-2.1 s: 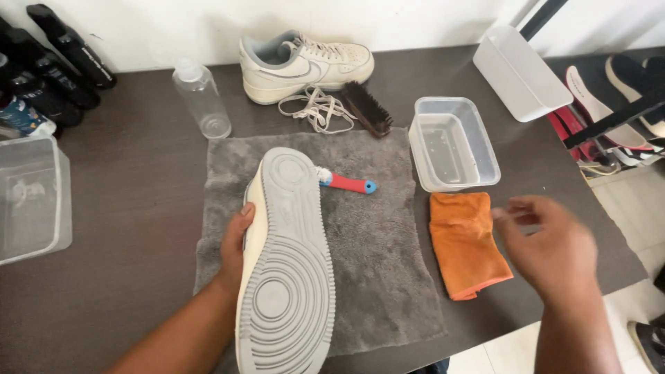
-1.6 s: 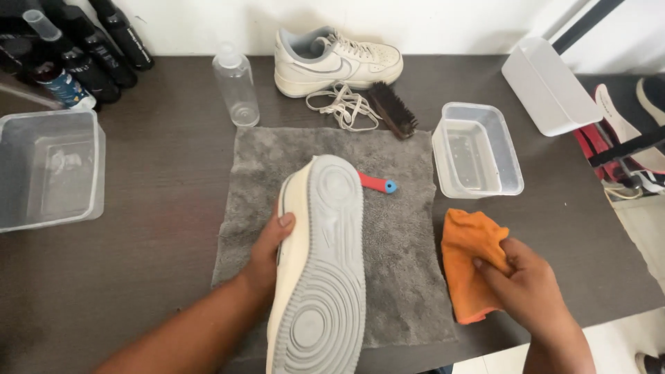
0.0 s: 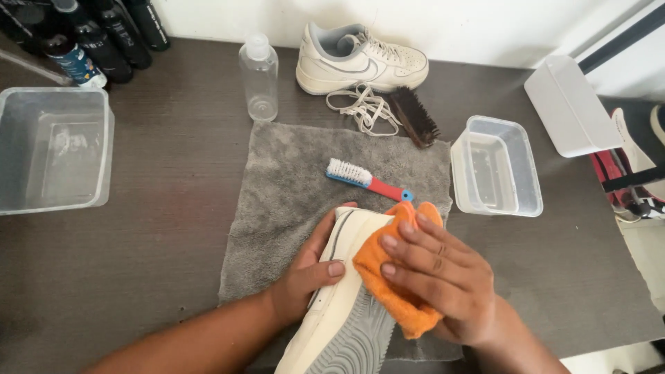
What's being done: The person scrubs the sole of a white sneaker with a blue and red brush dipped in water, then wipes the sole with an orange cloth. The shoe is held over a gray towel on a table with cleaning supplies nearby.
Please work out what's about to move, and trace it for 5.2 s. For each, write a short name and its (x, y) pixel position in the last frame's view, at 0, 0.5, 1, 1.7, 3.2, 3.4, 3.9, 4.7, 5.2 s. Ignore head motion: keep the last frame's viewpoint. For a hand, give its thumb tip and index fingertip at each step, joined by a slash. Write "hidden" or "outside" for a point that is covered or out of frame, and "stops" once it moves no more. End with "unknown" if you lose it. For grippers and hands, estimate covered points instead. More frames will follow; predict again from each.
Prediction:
white sneaker with gray sole: (343, 306) (351, 299) (354, 299) (348, 296) (354, 299) (354, 295) (352, 292) (349, 284) (352, 285)
orange cloth: (395, 270) (400, 314) (508, 292) (398, 311) (485, 273) (453, 240) (424, 290) (406, 306) (488, 277)
left hand: (342, 269)/(356, 210) (342, 267)/(356, 211) (342, 263)/(354, 206) (340, 259)/(352, 207) (342, 264)/(357, 210) (341, 262)/(357, 209) (339, 262)/(354, 208) (335, 254)/(353, 201) (334, 252)/(352, 201)
right hand: (400, 299)/(386, 269) (401, 363)/(377, 360) (480, 299)/(506, 294) (381, 368)/(369, 367) (512, 277)/(507, 236) (429, 255)/(450, 210) (424, 293)/(412, 275) (406, 332)/(385, 312) (474, 297)/(483, 266)

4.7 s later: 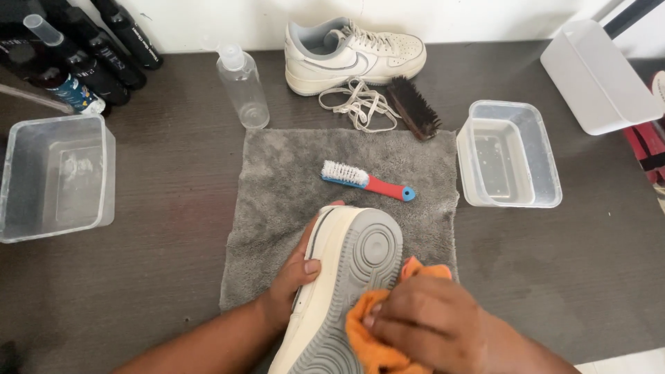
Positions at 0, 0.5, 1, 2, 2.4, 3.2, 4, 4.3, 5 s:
white sneaker with gray sole: (338, 294) (342, 295) (344, 294) (344, 296) (342, 297) (352, 298) (349, 292) (341, 300) (338, 307)
orange cloth: (390, 320) (480, 286) (423, 267) (405, 265) (390, 317) hidden hidden (407, 245) (392, 294)
left hand: (318, 265)/(342, 206) (318, 263)/(342, 205) (320, 261)/(343, 203) (321, 262)/(340, 204) (323, 266)/(342, 204) (327, 261)/(334, 202) (321, 256)/(330, 201) (320, 259)/(337, 204) (319, 266)/(337, 209)
right hand: (390, 348)/(370, 325) (468, 306)/(477, 271) (421, 268)/(416, 244) (407, 270)/(397, 244) (397, 324)/(379, 301) (505, 253)/(529, 258) unknown

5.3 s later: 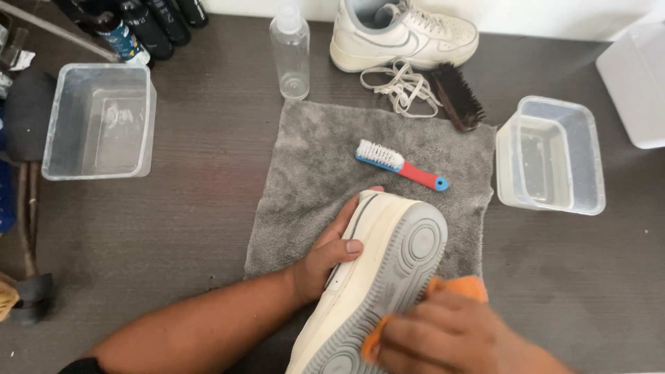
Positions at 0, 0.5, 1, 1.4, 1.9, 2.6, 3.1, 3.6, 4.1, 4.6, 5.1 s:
white sneaker with gray sole: (367, 289) (373, 281) (372, 280) (377, 283) (378, 276) (380, 282) (375, 285) (376, 287) (377, 288) (375, 286) (372, 284)
orange cloth: (426, 312) (435, 213) (427, 286) (467, 226) (446, 218) (452, 267) (466, 249) (433, 329) (566, 262) (498, 244) (491, 256)
right hand: (395, 350)/(382, 346) (451, 226)/(440, 205) (422, 309)/(406, 293) (463, 231)/(444, 218) (472, 220)/(452, 209) (464, 279)/(460, 264) (491, 266)/(481, 240) (435, 354)/(422, 329) (592, 274)/(570, 257) (501, 253)/(501, 234) (494, 280)/(503, 248)

